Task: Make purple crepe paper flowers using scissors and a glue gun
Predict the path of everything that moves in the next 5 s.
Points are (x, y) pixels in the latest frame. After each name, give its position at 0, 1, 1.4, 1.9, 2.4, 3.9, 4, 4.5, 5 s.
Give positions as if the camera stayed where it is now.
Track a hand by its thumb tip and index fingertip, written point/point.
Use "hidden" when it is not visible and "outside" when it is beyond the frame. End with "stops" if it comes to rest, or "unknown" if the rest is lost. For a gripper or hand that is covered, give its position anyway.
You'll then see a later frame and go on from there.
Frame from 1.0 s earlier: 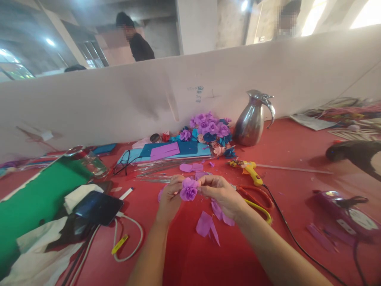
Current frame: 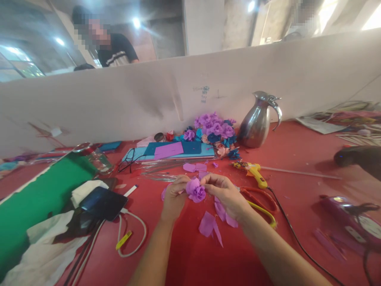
purple crepe paper flower: (196, 190) (188, 179) (192, 182) (196, 185) (197, 187) (197, 190) (196, 189) (191, 189) (190, 189)
left hand: (195, 188)/(198, 192) (188, 183)/(188, 181) (188, 183)/(189, 181) (189, 182)/(191, 183) (192, 184)/(197, 184) (193, 186)/(198, 186) (191, 185)/(197, 185) (191, 186)/(194, 187) (194, 188)/(193, 190)
right hand: (201, 187)/(202, 188) (204, 182)/(204, 184) (202, 181)/(198, 180) (204, 181)/(198, 180) (204, 183)/(201, 186) (201, 180)/(208, 187) (201, 181)/(207, 188) (199, 187)/(201, 191) (199, 192)/(200, 193)

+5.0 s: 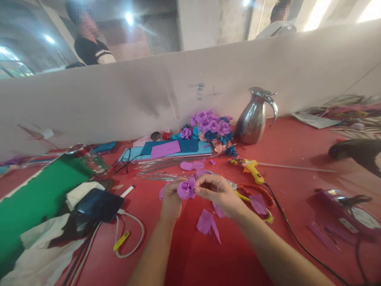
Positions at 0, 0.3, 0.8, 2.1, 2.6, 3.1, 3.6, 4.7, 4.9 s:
purple crepe paper flower: (186, 188) (186, 186) (188, 186) (195, 179) (193, 178) (188, 177) (190, 180) (189, 185) (189, 185)
left hand: (191, 187)/(190, 189) (191, 186)/(190, 191) (193, 186)/(193, 187) (193, 185)/(196, 180) (190, 184)/(193, 181) (186, 182)/(186, 179) (186, 183)/(188, 181) stops
right hand: (194, 191)/(196, 192) (198, 183)/(197, 189) (195, 183)/(199, 187) (203, 181)/(200, 183) (200, 185)/(197, 185) (202, 188)/(194, 191) (202, 185)/(198, 183) (196, 183)/(197, 184) (195, 186)/(197, 184)

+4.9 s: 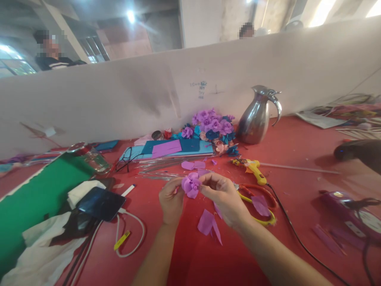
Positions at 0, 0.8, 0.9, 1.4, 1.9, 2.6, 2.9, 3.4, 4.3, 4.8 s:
right hand: (197, 187)/(198, 184) (196, 184)/(196, 187) (194, 186)/(196, 189) (198, 182)/(201, 188) (206, 177)/(208, 183) (201, 186)/(202, 194) (201, 187)/(200, 192) (198, 180)/(199, 189) (198, 186)/(200, 188) (198, 185)/(201, 188)

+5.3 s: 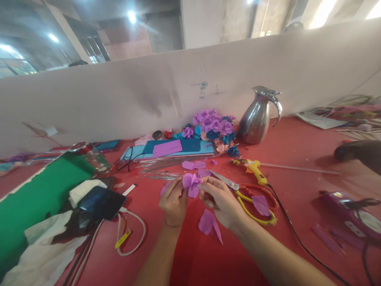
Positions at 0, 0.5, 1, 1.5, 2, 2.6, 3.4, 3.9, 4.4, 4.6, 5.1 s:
left hand: (186, 184)/(187, 179) (185, 184)/(187, 180) (188, 184)/(190, 182) (189, 184)/(192, 182) (192, 184)/(195, 186) (192, 184)/(194, 188) (192, 183)/(196, 191) (187, 185)/(192, 185) (188, 185)/(193, 185) stops

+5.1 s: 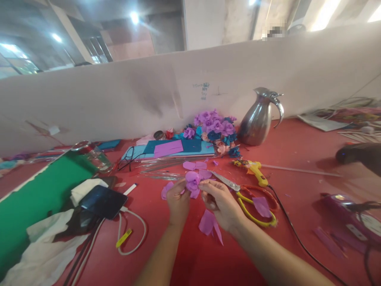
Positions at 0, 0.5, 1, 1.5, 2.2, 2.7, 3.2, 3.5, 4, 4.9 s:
left hand: (193, 184)/(197, 185) (195, 183)/(197, 192) (199, 185)/(201, 186) (203, 186)/(202, 191) (198, 187)/(201, 186) (196, 186)/(200, 189) (196, 187)/(194, 194) (196, 185)/(197, 188) (200, 188)/(200, 190) (198, 183)/(197, 184)
right hand: (199, 184)/(202, 191) (200, 185)/(202, 192) (205, 178)/(207, 186) (206, 183)/(199, 183) (208, 184)/(203, 186) (204, 180)/(206, 183) (208, 180)/(206, 183) (205, 181)/(205, 187) (204, 184)/(205, 190) (207, 175)/(210, 184)

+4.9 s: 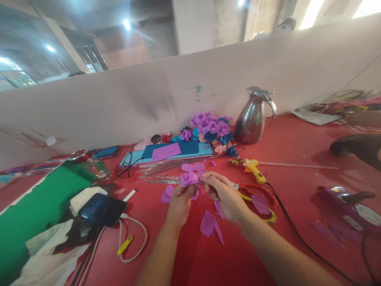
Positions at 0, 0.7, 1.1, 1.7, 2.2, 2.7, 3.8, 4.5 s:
purple crepe paper flower: (189, 180) (196, 183) (196, 183) (191, 180) (192, 181) (186, 180) (181, 173) (184, 173)
purple crepe paper petal: (207, 222) (207, 222) (207, 222) (207, 222) (207, 222) (207, 222) (208, 208) (200, 180)
left hand: (196, 185)/(195, 186) (196, 187)/(199, 183) (191, 186)/(197, 184) (188, 185)/(193, 185) (190, 186)/(194, 192) (188, 184)/(188, 183) (186, 183)/(184, 183) (189, 182)/(187, 179)
right hand: (203, 177)/(207, 185) (203, 178)/(205, 182) (203, 178)/(206, 184) (197, 183)/(200, 190) (198, 185)/(200, 188) (208, 174)/(210, 181) (209, 205)/(207, 207) (201, 179)/(200, 185)

